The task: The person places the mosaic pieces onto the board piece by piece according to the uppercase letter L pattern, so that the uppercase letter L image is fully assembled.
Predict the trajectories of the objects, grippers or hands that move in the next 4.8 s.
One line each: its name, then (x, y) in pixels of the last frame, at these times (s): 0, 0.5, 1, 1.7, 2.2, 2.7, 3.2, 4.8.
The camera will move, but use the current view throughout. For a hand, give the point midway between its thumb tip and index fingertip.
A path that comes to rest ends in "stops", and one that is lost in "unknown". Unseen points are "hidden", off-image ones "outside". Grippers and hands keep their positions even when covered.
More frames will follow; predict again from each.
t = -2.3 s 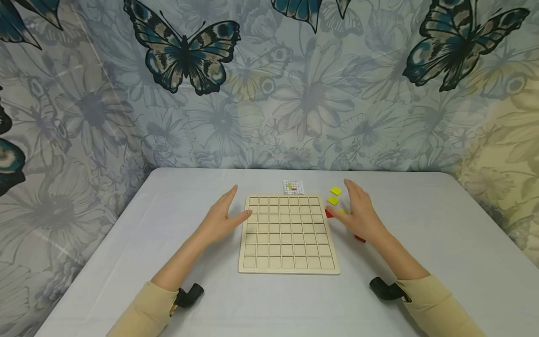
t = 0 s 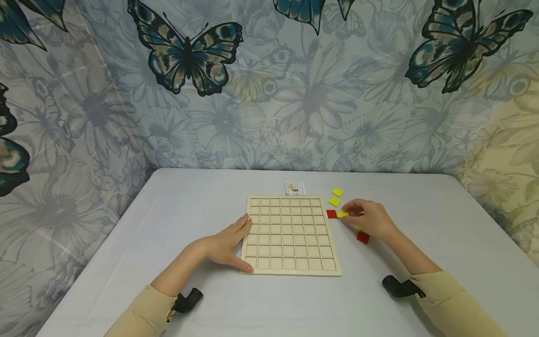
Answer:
yellow square tile: (342, 214) (324, 209) (295, 207) (276, 208) stops
right hand: (350, 215) (333, 210) (302, 208) (283, 210) (281, 210) (282, 210) (282, 211) (327, 188)

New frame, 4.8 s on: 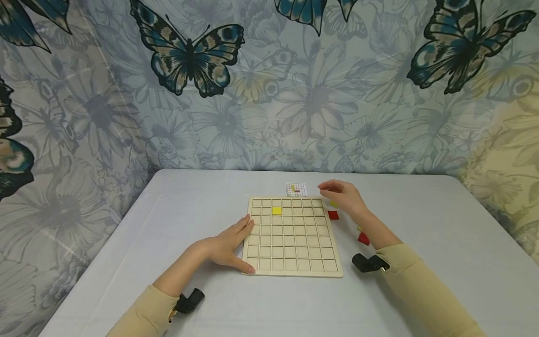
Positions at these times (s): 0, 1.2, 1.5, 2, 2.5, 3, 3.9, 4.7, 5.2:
yellow square tile: (334, 204) (336, 202) (336, 202) (336, 202) (333, 203) (326, 203) (305, 209) (284, 216) (278, 220)
right hand: (328, 189) (344, 203) (344, 203) (345, 203) (341, 203) (333, 203) (312, 210) (292, 218) (285, 222)

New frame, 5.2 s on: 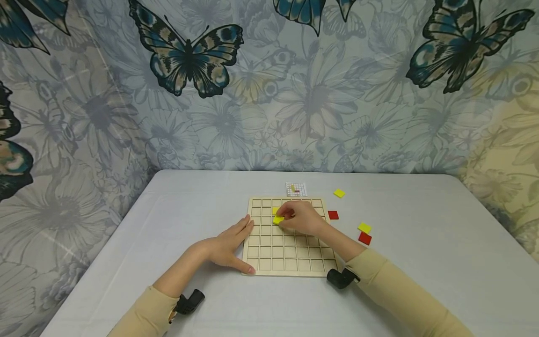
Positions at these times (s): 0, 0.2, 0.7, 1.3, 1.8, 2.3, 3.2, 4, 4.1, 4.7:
right hand: (285, 222) (285, 223) (284, 223) (290, 220) (303, 214) (319, 207) (345, 195) stops

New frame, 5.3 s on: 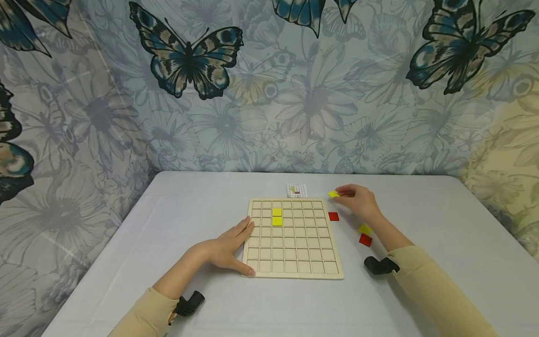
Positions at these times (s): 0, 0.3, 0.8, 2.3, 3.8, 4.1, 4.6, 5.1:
yellow square tile: (334, 194) (326, 197) (309, 210) (278, 231) stops
right hand: (343, 196) (335, 198) (320, 209) (287, 233) (287, 233) (297, 231) (320, 229) (344, 227)

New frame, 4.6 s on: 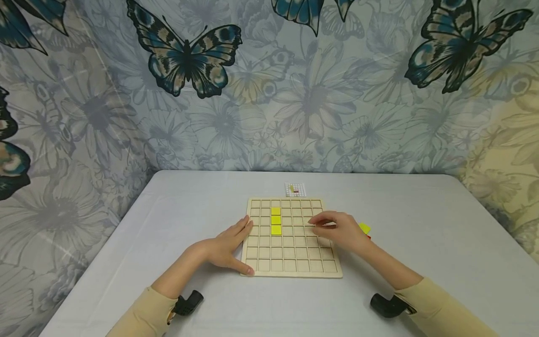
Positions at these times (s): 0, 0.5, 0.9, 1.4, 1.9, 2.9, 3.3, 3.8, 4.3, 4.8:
yellow square tile: (365, 228) (365, 228) (365, 228) (363, 228) (364, 227) (363, 227) (357, 228) (347, 230) (333, 235) (316, 241)
right hand: (319, 228) (343, 225) (364, 226) (372, 229) (372, 230) (373, 229) (367, 228) (356, 231) (342, 236) (326, 243)

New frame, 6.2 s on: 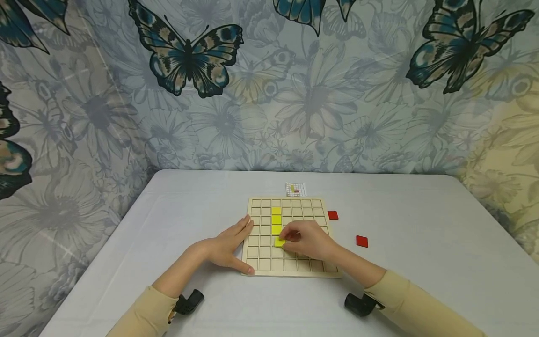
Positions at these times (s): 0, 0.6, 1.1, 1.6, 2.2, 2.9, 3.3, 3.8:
right hand: (289, 246) (286, 244) (285, 244) (295, 241) (320, 235) (354, 234) (365, 238) (369, 242)

